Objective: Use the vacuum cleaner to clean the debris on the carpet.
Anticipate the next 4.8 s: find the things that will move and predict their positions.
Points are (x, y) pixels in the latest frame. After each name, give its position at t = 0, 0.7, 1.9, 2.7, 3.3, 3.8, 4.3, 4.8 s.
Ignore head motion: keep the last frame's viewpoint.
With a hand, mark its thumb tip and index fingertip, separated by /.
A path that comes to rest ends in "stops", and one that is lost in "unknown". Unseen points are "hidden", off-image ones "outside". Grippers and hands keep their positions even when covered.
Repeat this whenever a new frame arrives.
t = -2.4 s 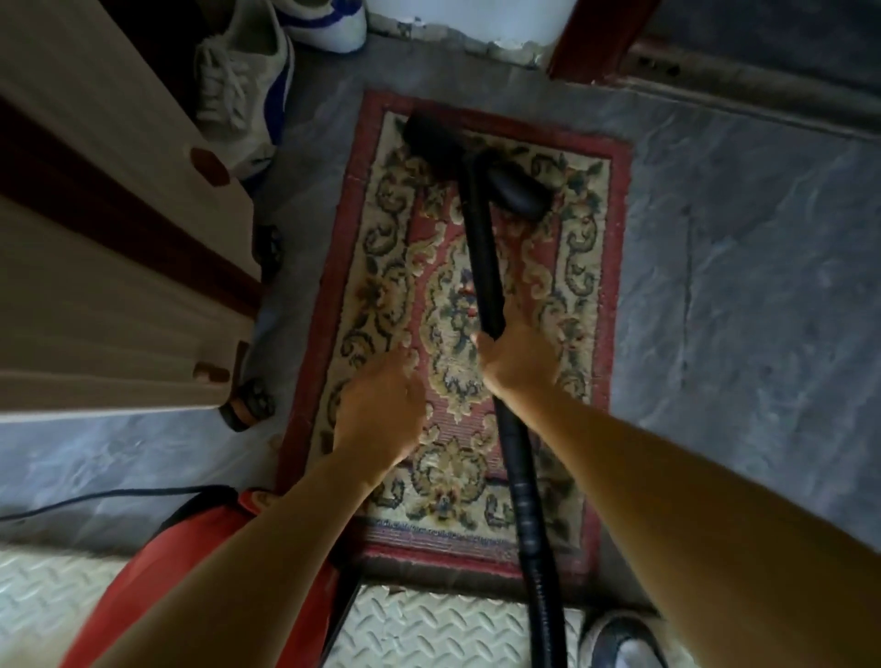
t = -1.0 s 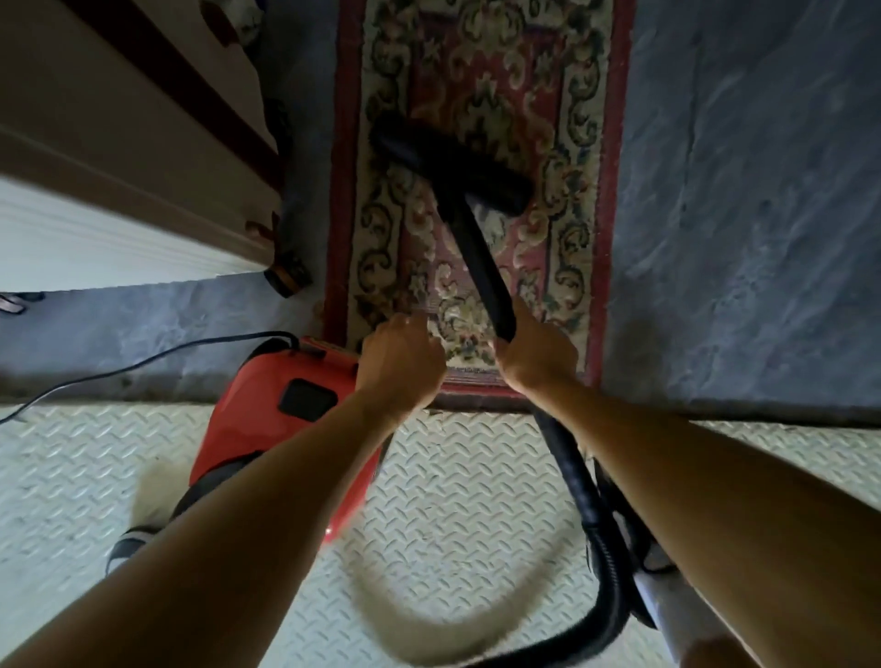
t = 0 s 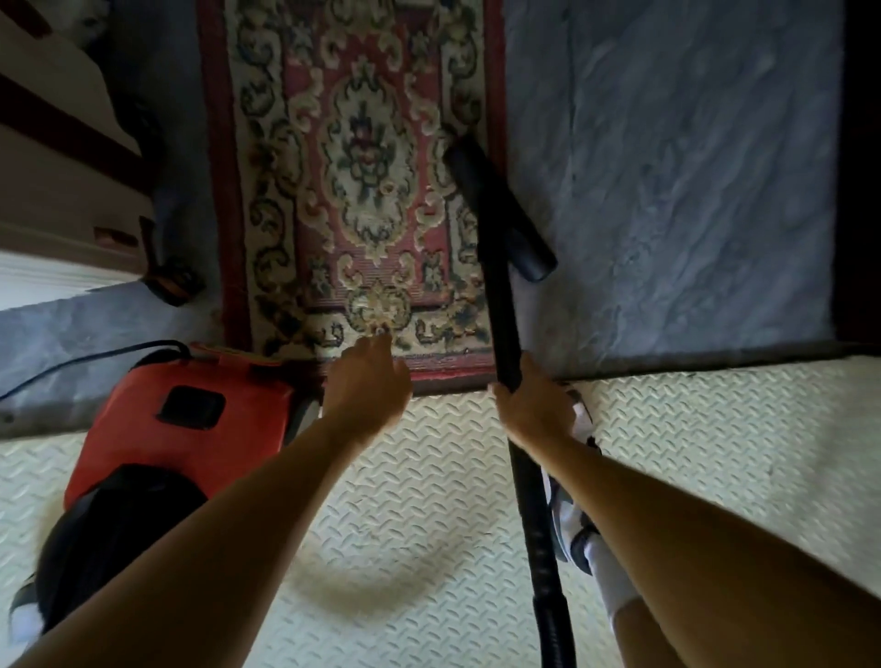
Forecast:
black vacuum wand with floor nozzle and hose: (502, 317) (482, 262) (459, 86) (340, 49) (325, 148) (373, 382) (408, 206) (421, 421)
left hand: (400, 353)/(386, 332) (425, 272)/(416, 253) (419, 80)/(404, 67) (301, 124)/(299, 119) (294, 204)/(277, 172) (294, 285)/(286, 258) (346, 266)/(336, 242) (406, 308)/(396, 290)
right hand: (496, 375)/(516, 354) (479, 316)/(493, 300) (456, 142)/(476, 116) (343, 83)/(357, 74) (343, 197)/(352, 189) (388, 450)/(407, 398) (407, 241)/(423, 228) (422, 467)/(446, 416)

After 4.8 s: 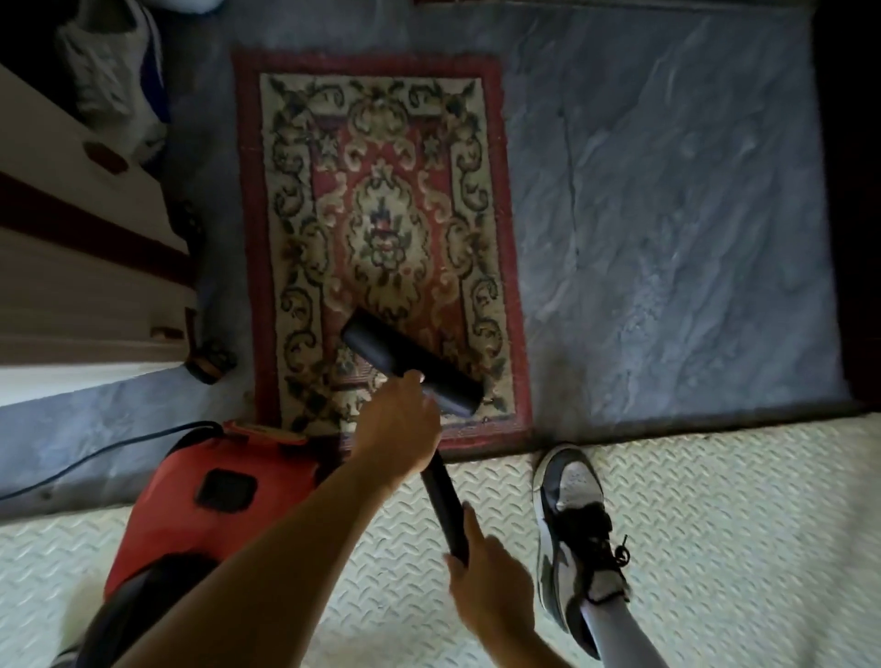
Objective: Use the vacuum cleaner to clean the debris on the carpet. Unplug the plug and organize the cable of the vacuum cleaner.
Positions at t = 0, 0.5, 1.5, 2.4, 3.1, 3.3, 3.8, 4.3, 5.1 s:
black vacuum wand with floor nozzle and hose: (442, 496) (480, 287) (327, 459) (341, 465) (361, 582) stops
left hand: (428, 390)/(417, 370) (360, 352)/(353, 332) (174, 551)/(185, 514) (247, 533)/(237, 486) outside/(63, 644) unknown
right hand: (444, 544)/(466, 489) (474, 317)/(498, 299) (335, 512)/(357, 466) (361, 521)/(375, 498) (232, 614)/(266, 545) outside unknown

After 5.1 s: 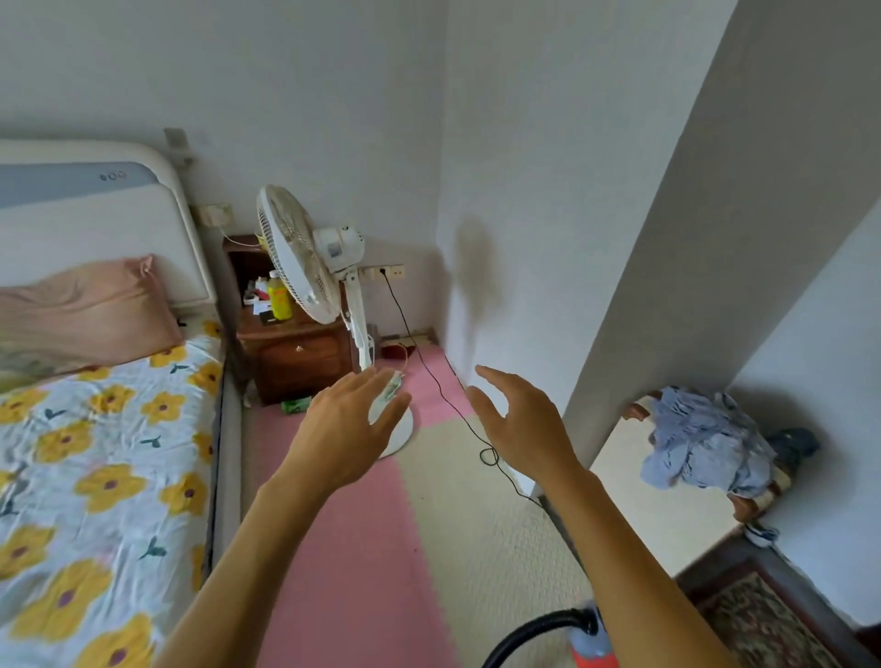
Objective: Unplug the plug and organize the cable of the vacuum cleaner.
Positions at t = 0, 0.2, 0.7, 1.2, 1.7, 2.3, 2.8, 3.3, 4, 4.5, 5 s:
black power cord with plug: (489, 455) (489, 455) (489, 455) (489, 455) (489, 455) (489, 455) (489, 455) (489, 455) (401, 293) stops
left hand: (407, 392)/(395, 363) (405, 375)/(393, 350) (439, 282)/(424, 274) (410, 240)/(402, 239) (390, 212)/(389, 215) (416, 202)/(411, 208) (401, 200)/(396, 206) (396, 225)/(389, 228) (380, 261)/(378, 267) (383, 262)/(380, 271) (381, 269)/(378, 274)
right hand: (471, 387)/(476, 363) (460, 368)/(465, 348) (474, 273)/(476, 264) (432, 238)/(434, 232) (403, 209)/(405, 206) (431, 205)/(429, 203) (419, 208)/(416, 209) (401, 239)/(400, 242) (381, 272)/(386, 278) (385, 270)/(387, 275) (390, 271)/(395, 276)

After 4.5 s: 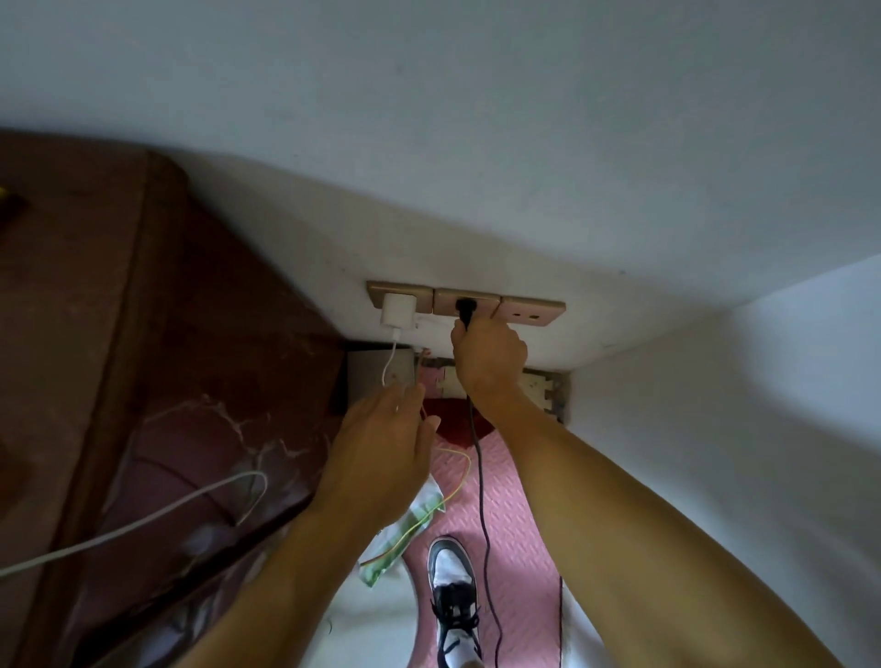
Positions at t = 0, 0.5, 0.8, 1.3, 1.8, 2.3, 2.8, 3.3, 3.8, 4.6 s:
black power cord with plug: (482, 503) (481, 529) outside hidden hidden hidden hidden hidden hidden hidden
left hand: (434, 411)/(423, 398) (408, 450)/(399, 431) (486, 572)/(467, 517) unknown
right hand: (468, 321)/(473, 335) (480, 370)/(487, 405) (542, 433)/(550, 475) unknown

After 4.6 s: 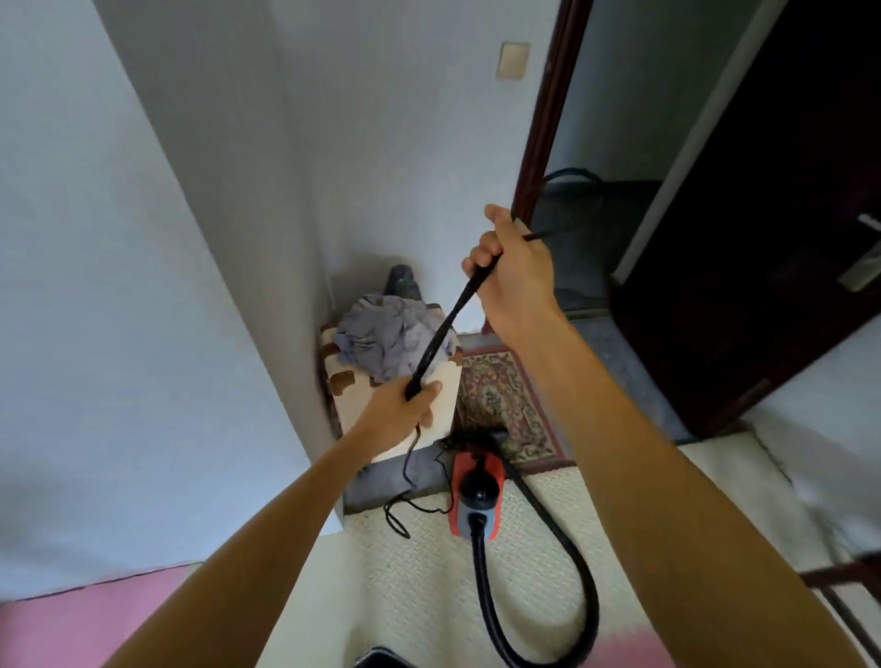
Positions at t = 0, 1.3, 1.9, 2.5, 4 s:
black power cord with plug: (443, 331) (607, 372) (629, 346) (638, 330) (609, 331)
left hand: (437, 384)/(426, 415) (623, 299)/(627, 307) (632, 396)/(621, 352) (589, 363)/(563, 376) (624, 288)/(630, 290)
right hand: (499, 217)/(482, 215) (567, 334)/(598, 340) (648, 277)/(660, 307) (725, 276)/(723, 296) (592, 321)/(617, 317)

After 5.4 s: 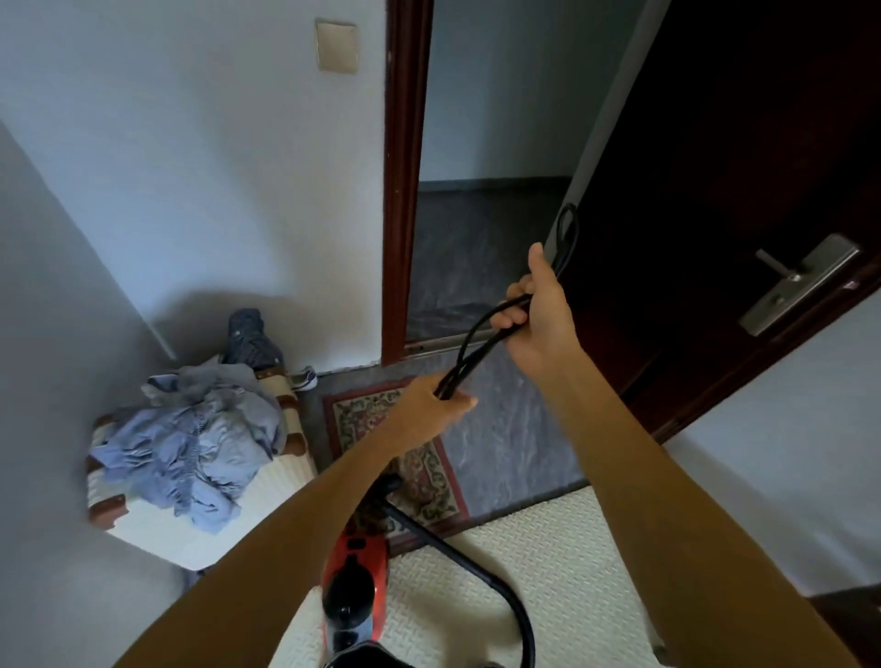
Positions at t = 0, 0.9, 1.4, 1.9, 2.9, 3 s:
black power cord with plug: (482, 344) (411, 457) (340, 463) (371, 444) (389, 501) (384, 500)
left hand: (476, 397)/(462, 409) (407, 462)/(398, 466) (358, 403)/(360, 409) (372, 496)/(356, 437) (373, 499)/(370, 500) (370, 500)/(371, 500)
right hand: (526, 249)/(524, 290) (398, 466)/(394, 423) (322, 455)/(331, 438) (360, 401)/(363, 398) (416, 523)/(438, 510) (411, 528)/(424, 492)

